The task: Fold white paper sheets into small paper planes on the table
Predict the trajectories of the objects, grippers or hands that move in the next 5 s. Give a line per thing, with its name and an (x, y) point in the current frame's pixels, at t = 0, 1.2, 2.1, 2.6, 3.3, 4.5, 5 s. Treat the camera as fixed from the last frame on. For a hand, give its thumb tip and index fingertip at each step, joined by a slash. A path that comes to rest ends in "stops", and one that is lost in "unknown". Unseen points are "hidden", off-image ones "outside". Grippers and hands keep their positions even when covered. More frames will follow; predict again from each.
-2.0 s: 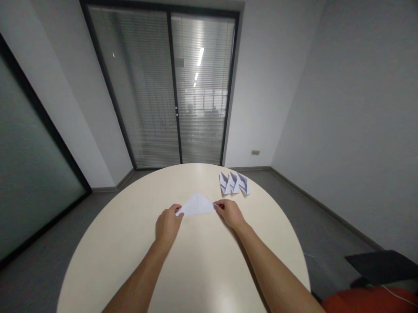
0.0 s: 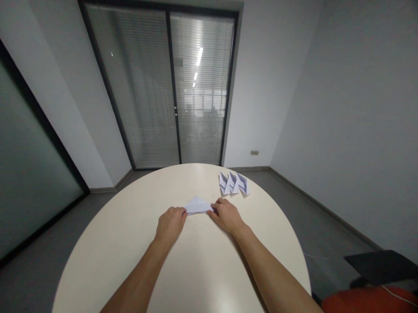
white folded paper sheet: (198, 206) (198, 206) (196, 210) (199, 211) (201, 219) stops
left hand: (185, 213)/(186, 214) (181, 211)/(184, 209) (188, 216)/(187, 197) (191, 221)/(197, 212) (196, 226)/(198, 218) (196, 226)/(201, 219) (196, 226)/(203, 223)
right hand: (209, 210)/(213, 213) (217, 206)/(209, 201) (203, 211)/(196, 209) (201, 223)/(195, 222) (201, 233)/(198, 209) (205, 218)/(202, 207) (212, 211)/(207, 209)

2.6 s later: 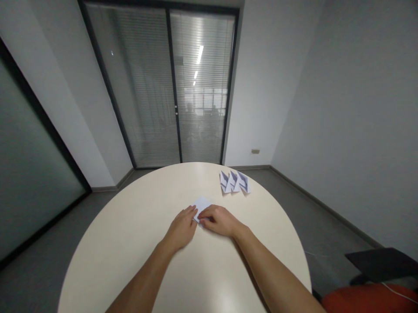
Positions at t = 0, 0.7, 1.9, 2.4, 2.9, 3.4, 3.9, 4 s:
white folded paper sheet: (201, 210) (202, 217) stops
left hand: (193, 219)/(199, 210) (198, 224)/(199, 217) (198, 224)/(202, 217) (198, 224)/(204, 222) (200, 230)/(204, 222) (202, 225)/(205, 221) (199, 222)/(203, 221) (197, 221)/(202, 220)
right hand: (202, 222)/(197, 221) (203, 232)/(199, 208) (206, 217)/(203, 206) (213, 210)/(208, 207) (209, 220)/(207, 219) (208, 219)/(209, 221) stops

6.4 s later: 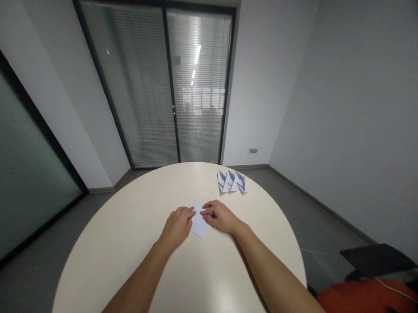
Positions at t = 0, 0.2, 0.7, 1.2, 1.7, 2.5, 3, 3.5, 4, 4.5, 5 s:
white folded paper sheet: (200, 221) (200, 222) (200, 224) (199, 225) (198, 226) (198, 222) (196, 215) (198, 206) (198, 218) stops
left hand: (189, 218)/(198, 213) (192, 218)/(197, 212) (194, 219)/(197, 215) (197, 220)/(200, 218) (193, 219)/(198, 213) (193, 213)/(197, 209) (191, 210)/(196, 210) (193, 211)/(198, 206) (200, 229)/(207, 223) (196, 223)/(200, 211) (195, 228)/(199, 214)
right hand: (205, 217)/(200, 214) (208, 214)/(201, 215) (212, 213)/(204, 217) (204, 217)/(198, 212) (201, 225)/(199, 209) (204, 212)/(201, 208) (202, 210)/(200, 210) (206, 208)/(205, 209) (212, 209)/(205, 210) (203, 219)/(200, 212) (210, 212)/(202, 212)

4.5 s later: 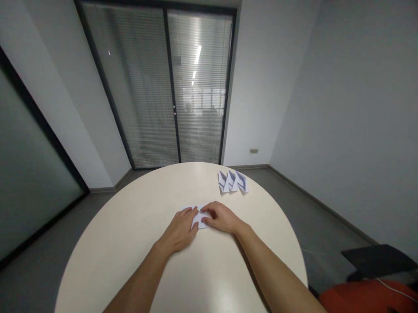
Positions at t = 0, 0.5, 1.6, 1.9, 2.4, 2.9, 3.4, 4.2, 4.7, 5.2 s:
white folded paper sheet: (199, 218) (199, 218) (197, 214) (198, 211) (198, 210) (199, 211) (199, 212) (199, 213) (199, 216) (200, 217)
left hand: (197, 223)/(200, 211) (196, 228)/(200, 214) (196, 226)/(197, 210) (192, 220)/(196, 217) (194, 215)/(194, 219) (191, 213)/(194, 210) (190, 217)/(193, 206) (191, 217)/(197, 213) (195, 220)/(199, 216) (197, 223)/(200, 214)
right hand: (204, 220)/(201, 212) (211, 212)/(203, 213) (205, 220)/(202, 215) (205, 217)/(203, 216) (206, 213)/(202, 213) (207, 209)/(204, 211) (208, 210)/(203, 207) (207, 214)/(201, 211) (204, 223)/(197, 214) (207, 213)/(200, 210)

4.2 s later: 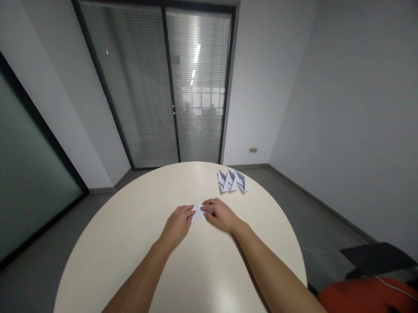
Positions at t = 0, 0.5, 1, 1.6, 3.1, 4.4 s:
left hand: (190, 216)/(196, 213) (195, 220)/(198, 215) (197, 222)/(200, 213) (197, 222)/(199, 212) (196, 219)/(200, 211) (189, 210)/(191, 198)
right hand: (206, 213)/(200, 211) (203, 222)/(196, 214) (207, 213)/(199, 210) (208, 212)/(202, 210) (202, 218)/(200, 215) (206, 209)/(202, 202)

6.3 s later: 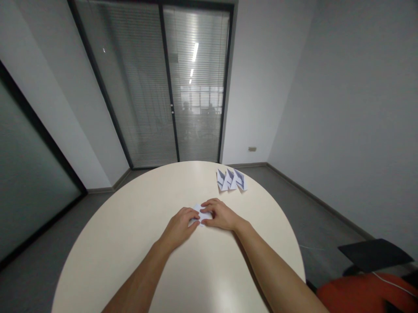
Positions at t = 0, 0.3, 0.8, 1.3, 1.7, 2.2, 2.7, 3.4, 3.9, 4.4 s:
left hand: (198, 221)/(201, 220) (196, 218)/(198, 214) (196, 220)/(200, 214) (197, 220)/(202, 219) (196, 219)/(201, 215) (193, 217)/(196, 211) (193, 217)/(195, 211) (193, 216)/(196, 211) (195, 210)/(196, 212) (194, 207)/(196, 209)
right hand: (202, 223)/(200, 213) (201, 225)/(198, 212) (201, 223)/(196, 212) (202, 214)/(198, 207) (202, 219)/(199, 207) (202, 220)/(199, 210) (203, 218)/(200, 211) (204, 216)/(198, 203) (199, 210)/(197, 205) (201, 205)/(199, 204)

